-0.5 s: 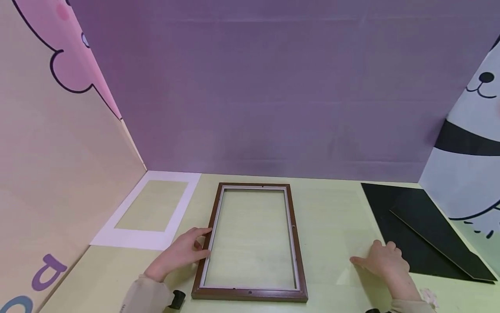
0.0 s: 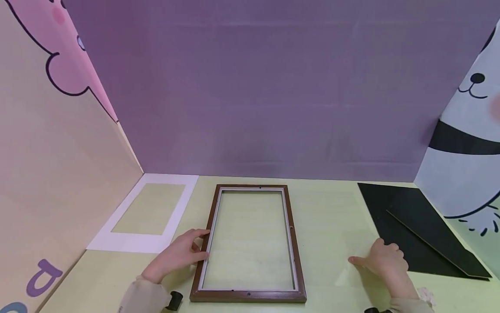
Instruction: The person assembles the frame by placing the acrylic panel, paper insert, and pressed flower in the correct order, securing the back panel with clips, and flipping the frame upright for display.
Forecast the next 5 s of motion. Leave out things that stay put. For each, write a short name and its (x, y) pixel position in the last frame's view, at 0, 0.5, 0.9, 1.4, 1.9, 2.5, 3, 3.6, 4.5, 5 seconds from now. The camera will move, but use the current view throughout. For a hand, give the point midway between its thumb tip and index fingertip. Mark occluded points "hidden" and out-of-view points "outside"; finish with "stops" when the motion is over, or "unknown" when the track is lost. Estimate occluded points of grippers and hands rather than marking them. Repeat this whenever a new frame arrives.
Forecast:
clear acrylic panel: (337, 230) (337, 230) (337, 230) (337, 230) (337, 230) (337, 229) (338, 228) (340, 228) (344, 227) (347, 227)

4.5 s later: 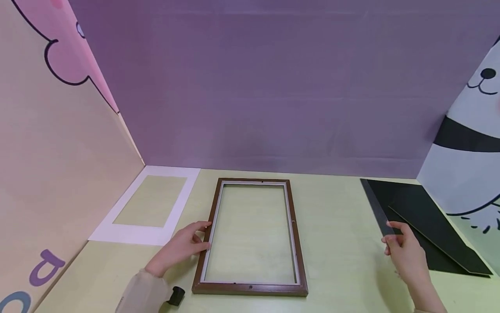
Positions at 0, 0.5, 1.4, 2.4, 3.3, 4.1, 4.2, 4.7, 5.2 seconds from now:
clear acrylic panel: (345, 223) (349, 222) (331, 212) (312, 218) (285, 227) (272, 229) (271, 229) (262, 229) (256, 228)
right hand: (378, 226) (384, 222) (366, 226) (344, 232) (318, 244) (306, 247) (306, 247) (298, 243) (287, 240)

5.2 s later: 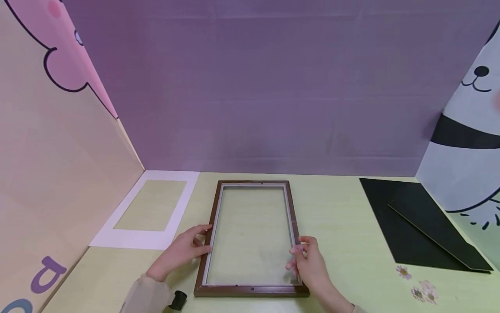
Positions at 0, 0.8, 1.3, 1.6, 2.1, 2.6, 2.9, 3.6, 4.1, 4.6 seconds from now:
left hand: (207, 234) (207, 234) (207, 233) (207, 234) (207, 234) (208, 234) (208, 234) (208, 233) (202, 230) (186, 227)
right hand: (288, 241) (284, 243) (283, 244) (283, 243) (282, 246) (281, 247) (281, 249) (289, 242) stops

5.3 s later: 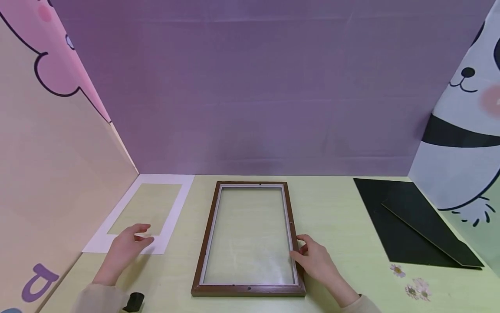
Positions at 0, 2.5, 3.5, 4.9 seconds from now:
left hand: (149, 229) (117, 233) (116, 231) (106, 222)

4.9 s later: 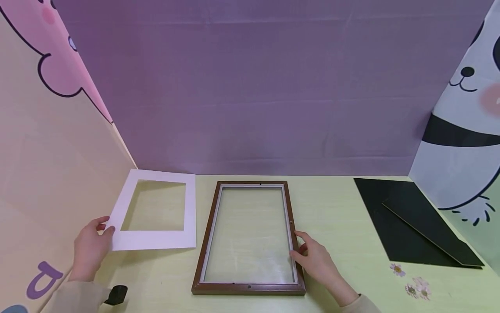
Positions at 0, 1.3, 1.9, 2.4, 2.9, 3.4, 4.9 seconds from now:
white paper mat insert: (155, 205) (178, 214) (186, 220) (193, 221) (203, 223) (217, 224) (238, 225)
left hand: (107, 221) (129, 229) (134, 234) (142, 236) (155, 237) (167, 240) (190, 244)

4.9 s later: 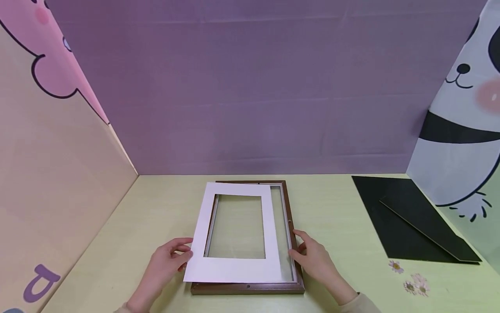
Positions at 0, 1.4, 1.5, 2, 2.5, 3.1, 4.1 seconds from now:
white paper mat insert: (237, 225) (249, 226) stops
left hand: (188, 245) (203, 244) (203, 245) (204, 246) (200, 241) stops
right hand: (282, 238) (282, 238) (282, 239) (282, 238) (282, 238) (284, 239) (334, 244)

